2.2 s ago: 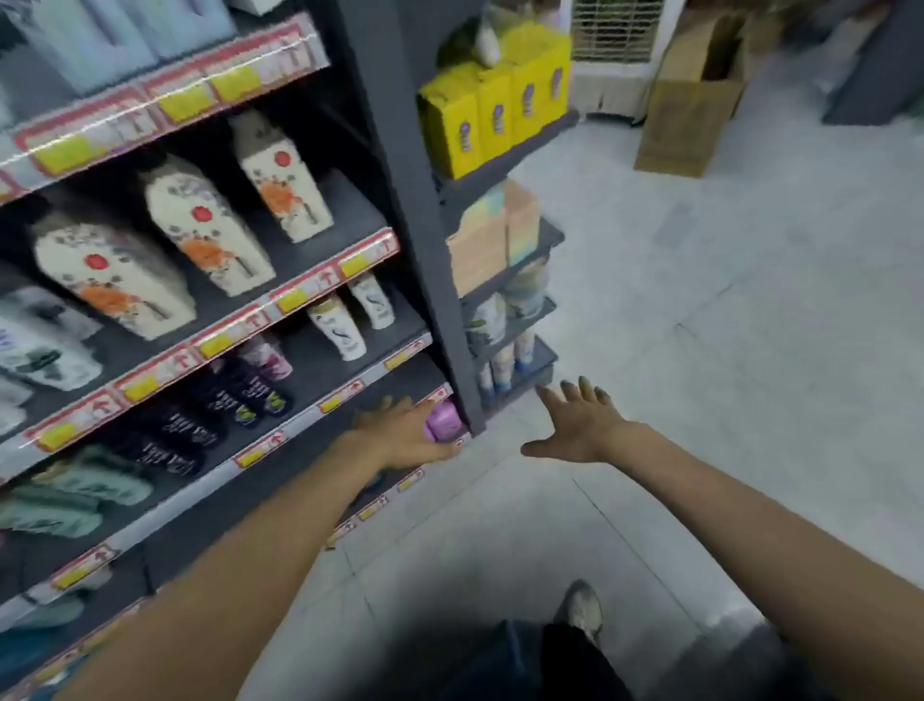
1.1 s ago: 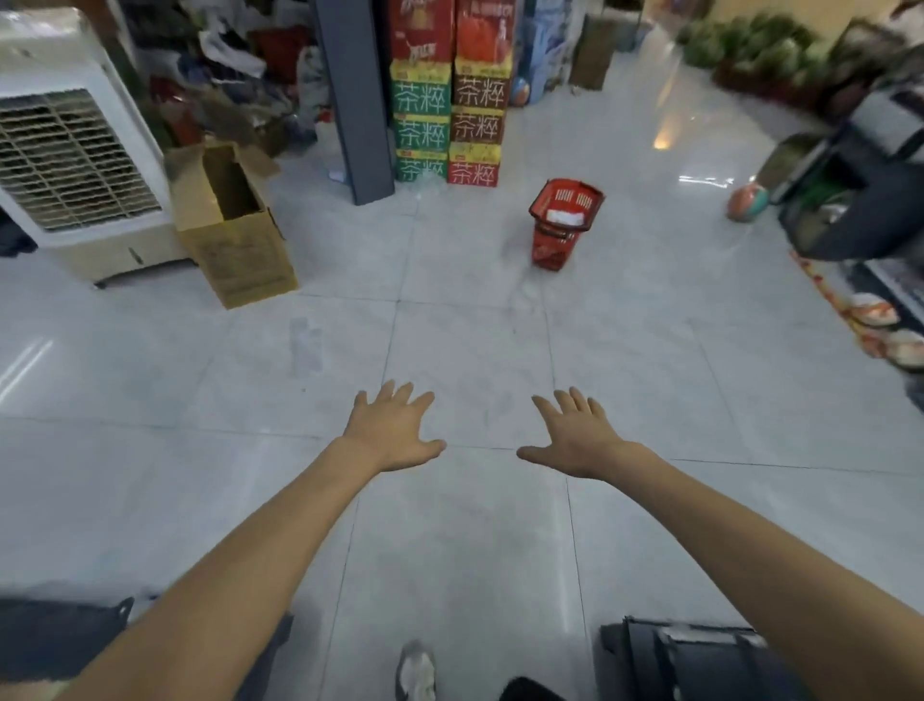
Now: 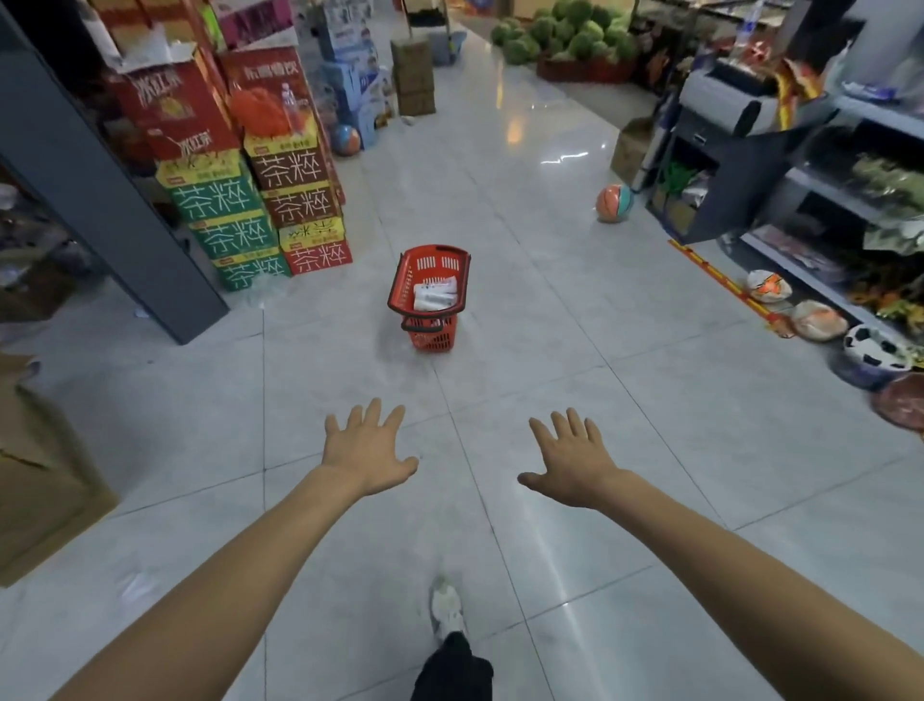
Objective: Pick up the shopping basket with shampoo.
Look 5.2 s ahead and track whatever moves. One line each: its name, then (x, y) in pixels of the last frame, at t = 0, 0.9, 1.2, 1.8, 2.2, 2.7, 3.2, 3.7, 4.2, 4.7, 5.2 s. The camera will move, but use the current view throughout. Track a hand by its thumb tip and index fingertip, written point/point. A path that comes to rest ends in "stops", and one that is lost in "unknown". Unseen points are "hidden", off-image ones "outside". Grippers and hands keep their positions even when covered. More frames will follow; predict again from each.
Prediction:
red shopping basket: (430, 293) (430, 293) (430, 293) (430, 293) (430, 293) (430, 293) (432, 294) (436, 299) (443, 294) (448, 303) (453, 355)
left hand: (416, 457)/(398, 405) (465, 248)/(453, 234) (466, 226)/(452, 216) (433, 206)/(415, 214) (414, 210)/(395, 225) (417, 241)/(412, 264) (424, 298)/(416, 311) (418, 308)/(422, 317) (435, 306)/(442, 313) (478, 313)/(488, 319) (511, 351)/(521, 351)
right hand: (519, 470)/(536, 412) (533, 246)/(544, 227) (524, 217)/(528, 202) (462, 193)/(458, 185) (437, 194)/(429, 190) (431, 222)/(424, 225) (435, 253)/(424, 241) (438, 250)/(435, 250) (428, 239)/(422, 242) (404, 239)/(394, 251) (373, 303)/(376, 321)

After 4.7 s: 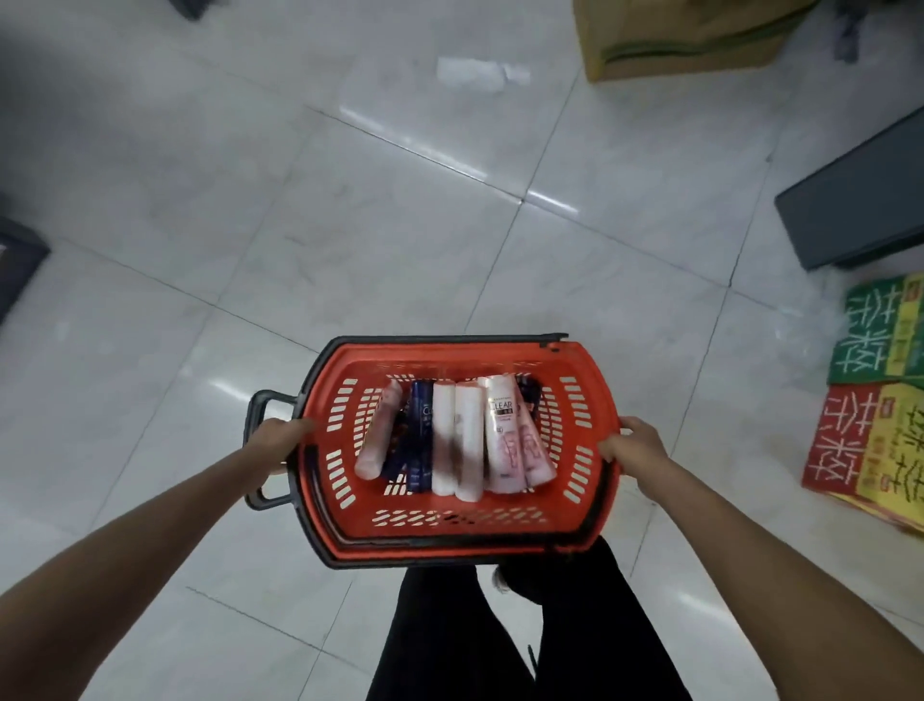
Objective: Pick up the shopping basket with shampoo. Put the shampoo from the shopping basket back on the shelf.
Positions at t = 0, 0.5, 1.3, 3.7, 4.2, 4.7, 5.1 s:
red shopping basket: (456, 449) (341, 363) (208, 149) outside outside outside outside
left hand: (319, 427)/(310, 440) (162, 377)/(163, 399) (1, 160)/(24, 191) unknown
right hand: (604, 456)/(603, 427) (466, 279)/(455, 281) outside outside outside outside outside

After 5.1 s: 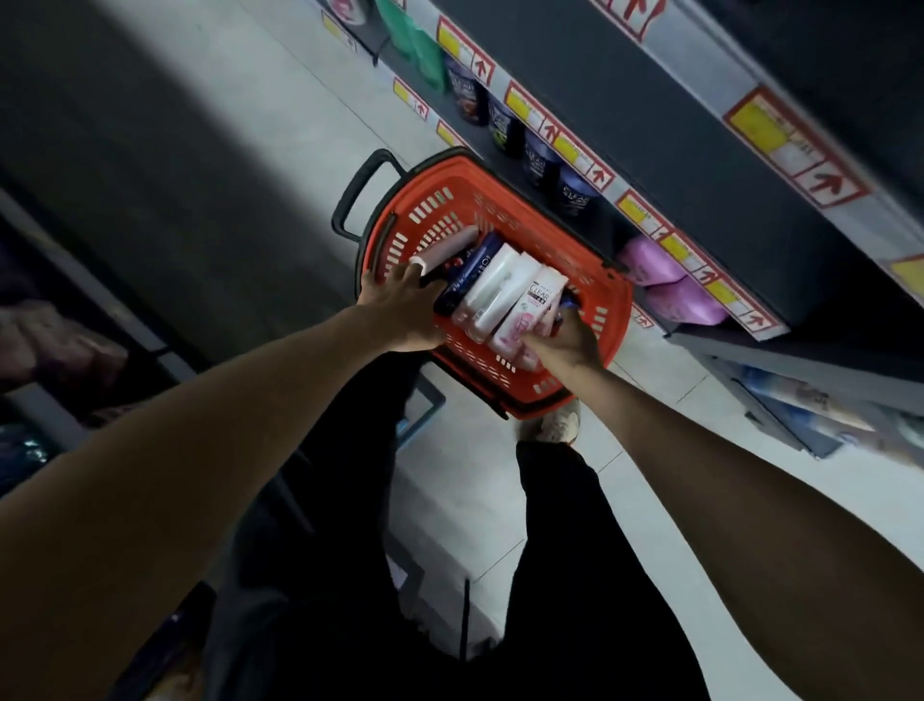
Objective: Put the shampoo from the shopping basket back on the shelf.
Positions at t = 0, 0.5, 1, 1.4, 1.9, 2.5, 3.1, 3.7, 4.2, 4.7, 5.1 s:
white and pink Clear shampoo bottle: (528, 309) (528, 309) (528, 309) (528, 309) (528, 309) (528, 309) (528, 309) (528, 309) (507, 313) (469, 239) (472, 219)
left hand: (448, 336)/(447, 277) (420, 290)/(447, 253) (454, 313)/(486, 270) (466, 298)/(500, 264) (445, 288)/(478, 242) (428, 262)/(456, 236) (433, 249)/(457, 219) (439, 231)/(468, 211) (429, 255)/(452, 232) (461, 216)/(488, 235) (477, 202)/(501, 217)
right hand: (522, 334)/(545, 320) (496, 311)/(530, 312) (480, 321)/(523, 303) (493, 341)/(542, 308) (491, 338)/(533, 305) (492, 328)/(535, 300) (506, 326)/(543, 294) (491, 311)/(548, 295) (481, 317)/(507, 309) (448, 259)/(481, 226) (460, 231)/(480, 203)

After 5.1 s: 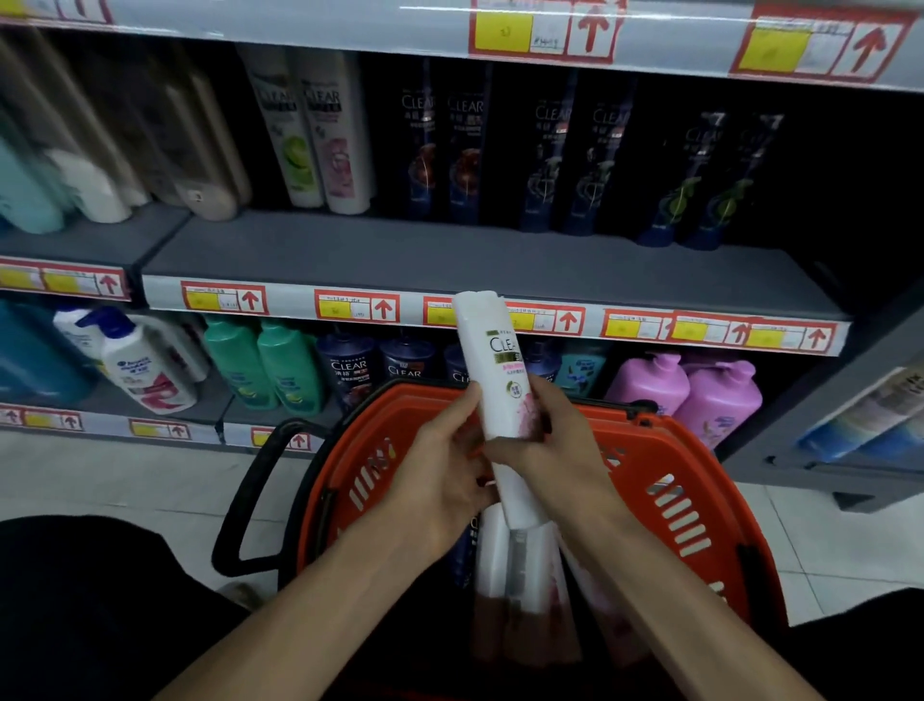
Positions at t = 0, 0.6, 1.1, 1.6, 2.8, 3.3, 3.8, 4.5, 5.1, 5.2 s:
white and pink Clear shampoo bottle: (502, 405) (501, 400) (458, 358) (358, 349) (581, 549) stops
white and green Clear shampoo bottle: (530, 588) (530, 588) (530, 588) (530, 588) (534, 539) (535, 547) (513, 460) (376, 290) (284, 188) (281, 182)
left hand: (486, 390)/(520, 398) (467, 383)/(472, 382) (415, 377)/(411, 344) (336, 412)/(339, 354) (557, 576)/(510, 524) (534, 584)/(533, 548) (509, 487)/(515, 432) (365, 322)/(344, 264) (271, 231)/(256, 220) (267, 213)/(255, 206)
right hand: (485, 450)/(495, 385) (508, 434)/(478, 385) (460, 381)/(447, 339) (338, 392)/(377, 309) (576, 531)/(588, 518) (594, 550)/(579, 533) (509, 553)/(508, 499) (348, 384)/(374, 335) (270, 259)/(285, 221) (268, 246)/(276, 210)

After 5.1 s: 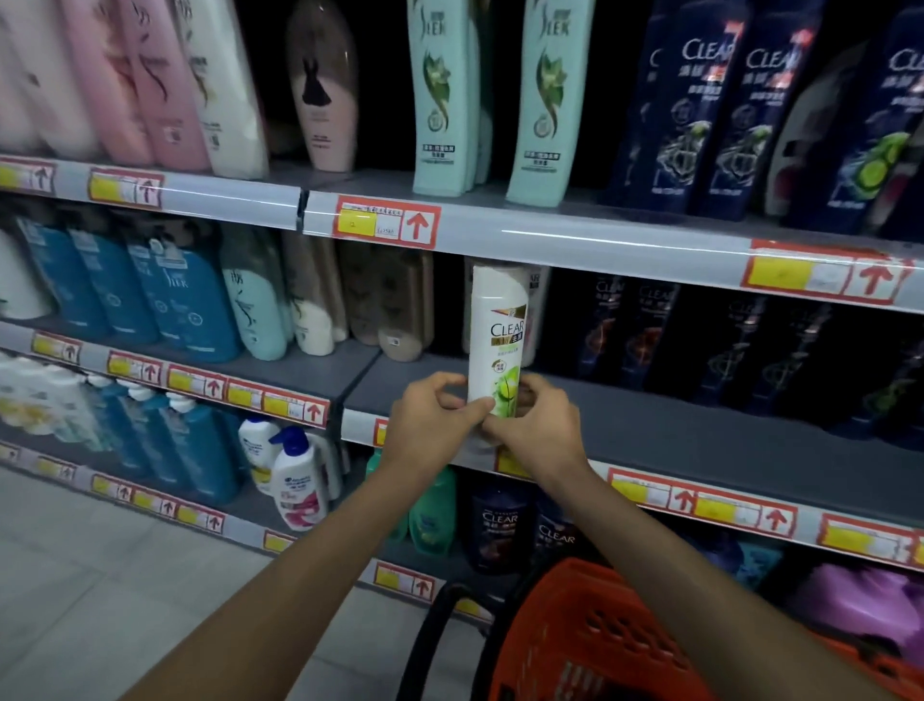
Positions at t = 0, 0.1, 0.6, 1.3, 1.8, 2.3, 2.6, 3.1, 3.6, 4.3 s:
white and green Clear shampoo bottle: (497, 354) (489, 346) (482, 309) (468, 317) stops
left hand: (491, 396)/(473, 381) (486, 378)/(468, 367) (468, 339)/(452, 326) (474, 377)/(457, 339) (625, 515)/(584, 414) outside/(694, 656) outside outside outside outside
right hand: (482, 419)/(497, 385) (475, 403)/(486, 372) (459, 349)/(480, 344) (497, 383)/(525, 338) (631, 520)/(679, 387) outside outside outside outside outside

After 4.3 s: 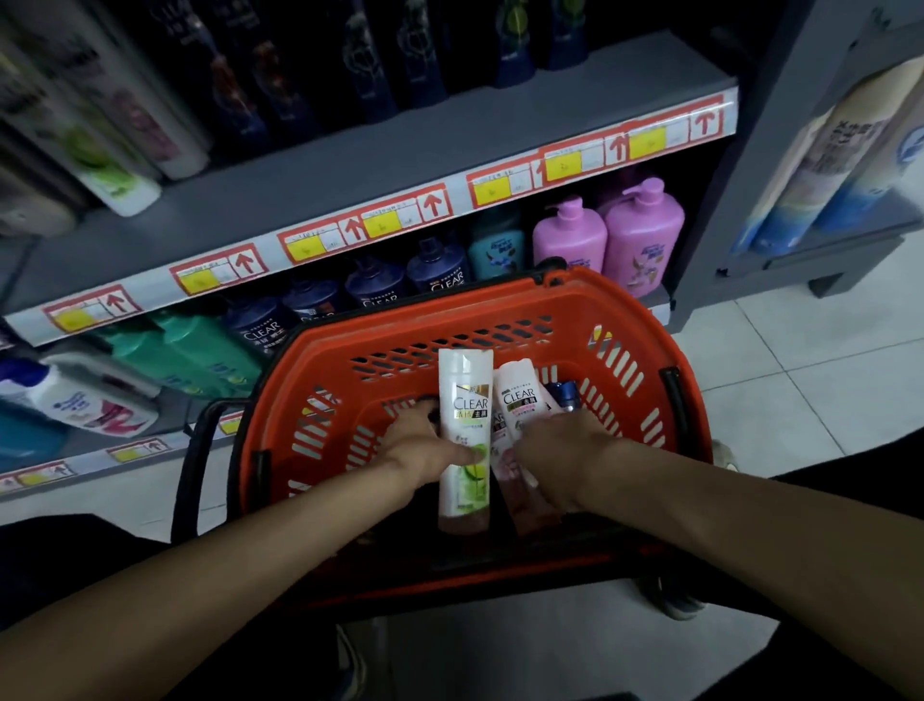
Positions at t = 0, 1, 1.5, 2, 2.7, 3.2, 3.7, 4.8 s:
white and green Clear shampoo bottle: (465, 438) (399, 344) (342, 311) (312, 279) (135, 251) (2, 199) (29, 161) outside
left hand: (493, 465)/(459, 420) (383, 355)/(431, 359) (331, 290)/(390, 304) (346, 280)/(336, 292) (200, 294)/(160, 273) (71, 264)/(40, 229) (48, 192)/(18, 171) (58, 264)/(2, 215)
right hand: (550, 478)/(535, 455) (451, 337)/(434, 341) (440, 318)/(430, 325) (359, 369)/(370, 311) (195, 342)/(227, 280) (91, 295)/(89, 237) (70, 211)/(90, 175) (94, 247)/(97, 152)

